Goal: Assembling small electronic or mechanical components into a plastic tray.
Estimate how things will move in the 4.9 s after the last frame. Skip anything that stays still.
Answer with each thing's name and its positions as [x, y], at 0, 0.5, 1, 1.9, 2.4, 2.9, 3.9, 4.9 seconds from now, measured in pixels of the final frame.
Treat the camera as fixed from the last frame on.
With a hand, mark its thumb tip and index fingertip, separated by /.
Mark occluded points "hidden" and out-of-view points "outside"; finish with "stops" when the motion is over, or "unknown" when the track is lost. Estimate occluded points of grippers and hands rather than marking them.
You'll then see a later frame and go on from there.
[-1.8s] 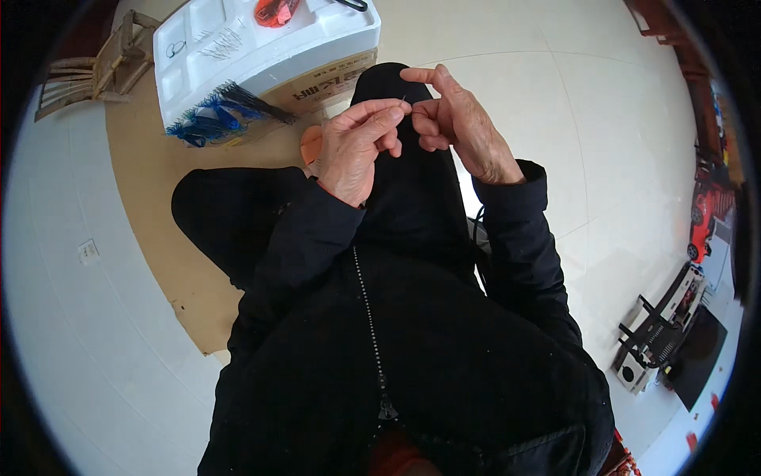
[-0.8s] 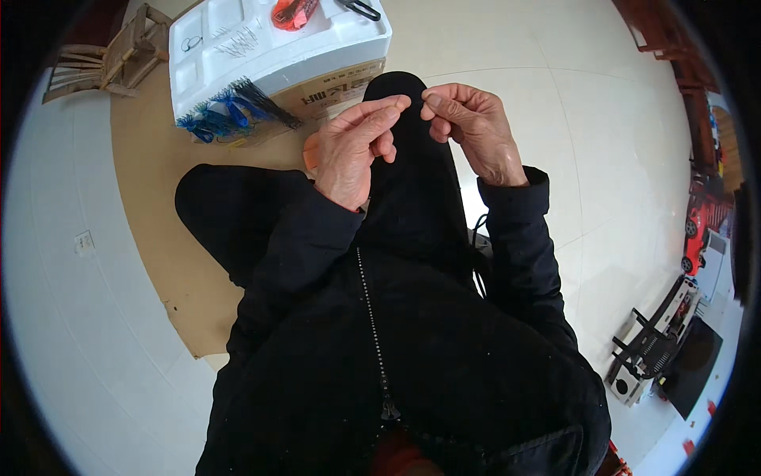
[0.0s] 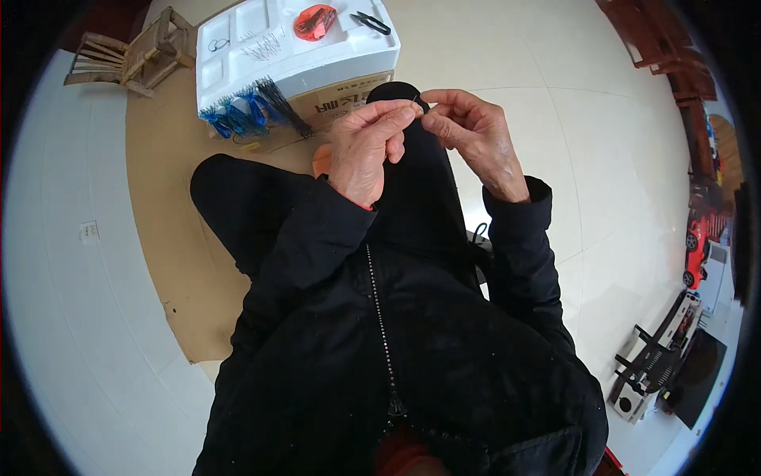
thin dark wire: [416, 102] [413, 99] [408, 49] [396, 24] [440, 17] stops
left hand: [408, 110]/[415, 105] [404, 106]/[412, 103] [398, 60]/[411, 59] [384, 33]/[396, 31] [430, 24]/[441, 25] stops
right hand: [428, 114]/[423, 104] [425, 112]/[424, 106] [425, 49]/[423, 46] [406, 23]/[408, 30] [449, 17]/[448, 24] [448, 17]/[449, 25] [452, 20]/[453, 25] [447, 23]/[450, 30]

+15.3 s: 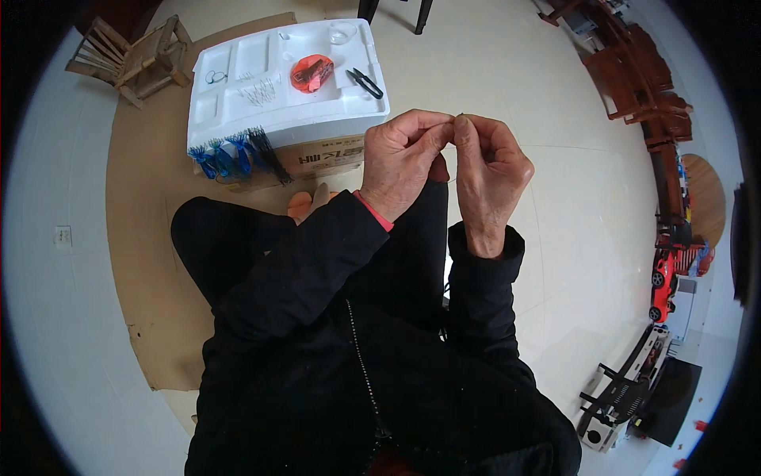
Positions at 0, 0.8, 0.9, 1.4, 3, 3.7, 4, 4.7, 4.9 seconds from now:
thin dark wire: [460, 115] [459, 112] [459, 111] [458, 113] [458, 116] [456, 120] [453, 123] [430, 135] [432, 136]
left hand: [450, 126]/[456, 124] [451, 123]/[456, 122] [453, 122]/[458, 121] [452, 123]/[458, 121] [454, 125]/[458, 123] [455, 126]/[457, 123] [446, 127]/[449, 119] [422, 111]/[425, 109] [424, 112]/[424, 112]
right hand: [462, 121]/[461, 120] [465, 120]/[463, 119] [466, 120]/[463, 119] [466, 119]/[462, 119] [469, 118]/[465, 117] [467, 114]/[460, 115] [463, 111]/[457, 117] [438, 115]/[437, 124] [440, 119]/[440, 128]

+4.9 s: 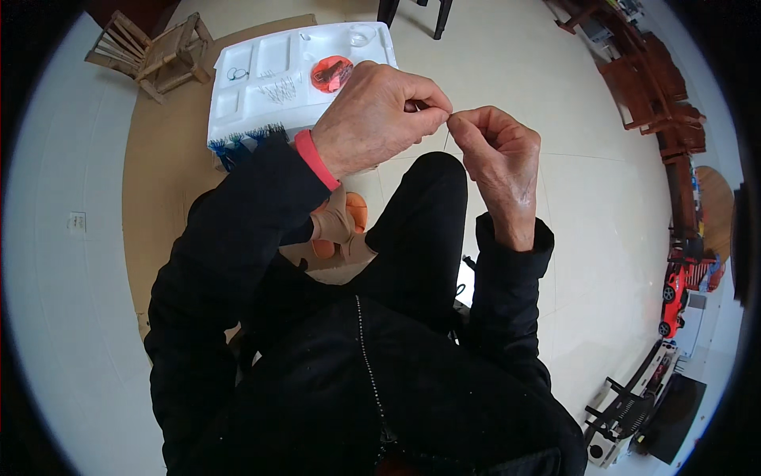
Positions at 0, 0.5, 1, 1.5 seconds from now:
left hand: [440, 112]/[440, 113] [443, 121]/[441, 117] [447, 125]/[452, 126] [450, 122]/[453, 125]

